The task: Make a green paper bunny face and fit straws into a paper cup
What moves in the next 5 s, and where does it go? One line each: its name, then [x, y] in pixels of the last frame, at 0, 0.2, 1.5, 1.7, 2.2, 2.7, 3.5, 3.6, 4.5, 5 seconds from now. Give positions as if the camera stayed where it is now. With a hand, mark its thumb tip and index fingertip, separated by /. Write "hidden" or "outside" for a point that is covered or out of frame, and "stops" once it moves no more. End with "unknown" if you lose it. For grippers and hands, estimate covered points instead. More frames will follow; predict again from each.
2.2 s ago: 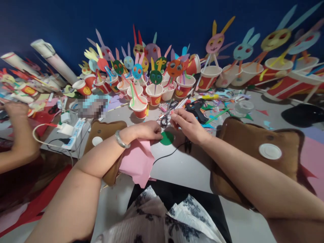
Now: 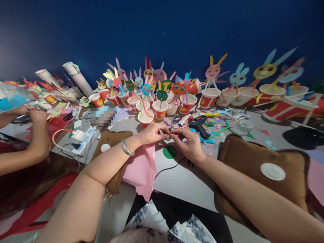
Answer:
right hand: [171, 134]/[170, 134] [171, 134]/[170, 133] [171, 139]/[171, 141] [172, 136]/[171, 138] [171, 134]/[172, 137] [172, 131]/[173, 136] [171, 131]/[174, 137] [171, 131]/[174, 137] [172, 132]/[172, 131] [172, 132]/[171, 132]

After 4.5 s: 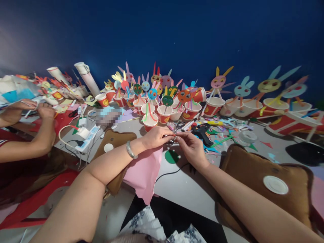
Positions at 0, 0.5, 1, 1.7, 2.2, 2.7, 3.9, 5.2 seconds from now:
left hand: [175, 137]/[176, 139] [174, 140]/[175, 141] [175, 139]/[173, 140] [175, 139]/[173, 142] [174, 140]/[172, 141] [174, 140]/[172, 141] [173, 140]/[167, 143] [175, 141]/[165, 146]
right hand: [176, 137]/[175, 136] [175, 137]/[175, 137] [176, 137]/[174, 136] [178, 138]/[174, 138] [174, 138]/[173, 140] [176, 139]/[173, 139] [173, 141]/[172, 143] [175, 140]/[177, 149]

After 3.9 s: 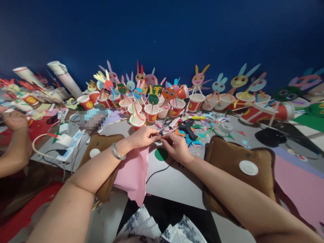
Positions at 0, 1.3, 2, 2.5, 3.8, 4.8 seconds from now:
left hand: [160, 138]/[155, 141] [162, 138]/[154, 144] [158, 141]/[159, 142] [160, 142]/[156, 144] [150, 142]/[151, 141] [164, 174]/[159, 167]
right hand: [161, 139]/[160, 140] [162, 137]/[165, 146] [159, 143]/[161, 147] [159, 144]/[160, 147] [162, 138]/[165, 143] unknown

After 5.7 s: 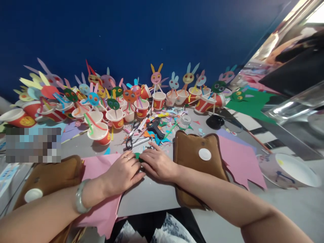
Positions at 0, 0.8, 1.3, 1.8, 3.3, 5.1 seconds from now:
pink paper sheet with a jagged edge: [100, 188] [100, 188] [100, 188] [100, 188] [86, 186] [95, 180]
left hand: [145, 172]/[142, 169] [140, 166]/[142, 165] [144, 172]/[138, 170] [144, 183]/[138, 174] [116, 219]/[114, 206] [123, 193]/[139, 171]
right hand: [142, 163]/[140, 161] [140, 163]/[142, 165] [144, 157]/[142, 157] [143, 164]/[141, 160] [141, 176]/[138, 164] [176, 124]/[180, 123]

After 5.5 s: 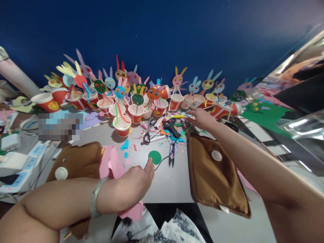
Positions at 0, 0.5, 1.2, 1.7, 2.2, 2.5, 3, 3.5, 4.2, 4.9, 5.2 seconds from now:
yellow glue pen: [178, 116] [176, 113] [156, 142] [158, 140] [160, 146] [158, 150] [157, 151] [156, 152] [156, 151] [162, 143] [163, 149]
left hand: [139, 179]/[153, 167] [139, 181]/[153, 167] [141, 182]/[154, 164] [142, 181]/[151, 166] [143, 191]/[150, 166] [146, 185]/[147, 167] [147, 197]/[149, 169] [148, 208]/[150, 167] [149, 207]/[151, 169] [147, 215]/[151, 169] [146, 212]/[148, 168]
right hand: [184, 118]/[185, 115] [175, 114]/[179, 113] [155, 143]/[157, 145] [159, 144]/[158, 142] [160, 148]/[159, 146] [158, 153]/[156, 150] [156, 155]/[155, 152] [155, 156]/[154, 153] [155, 156]/[153, 153] [160, 143]/[162, 143] [162, 153]/[163, 152]

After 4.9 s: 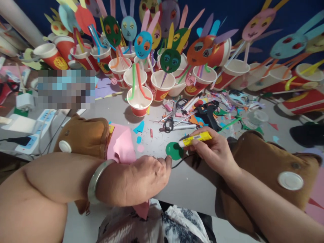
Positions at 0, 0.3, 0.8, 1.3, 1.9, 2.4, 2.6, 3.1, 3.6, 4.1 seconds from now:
yellow glue pen: [195, 139] [193, 148] [191, 151] [191, 147] [191, 148] [198, 144] [192, 150] [191, 149] [203, 142] [187, 148]
left hand: [154, 210]/[168, 164] [154, 209]/[164, 162] [151, 205]/[167, 164] [152, 194]/[164, 162] [154, 186]/[163, 164] [157, 177]/[167, 159] [155, 180]/[165, 162] [155, 178]/[163, 162] [153, 188]/[166, 161] [146, 211]/[163, 159]
right hand: [190, 137]/[192, 137] [188, 150]/[191, 149] [187, 154]/[188, 151] [187, 150]/[188, 149] [186, 151]/[188, 149] [193, 143]/[196, 144] [188, 152]/[190, 150] [186, 152]/[188, 151] [197, 139]/[200, 140] [183, 148]/[184, 146]

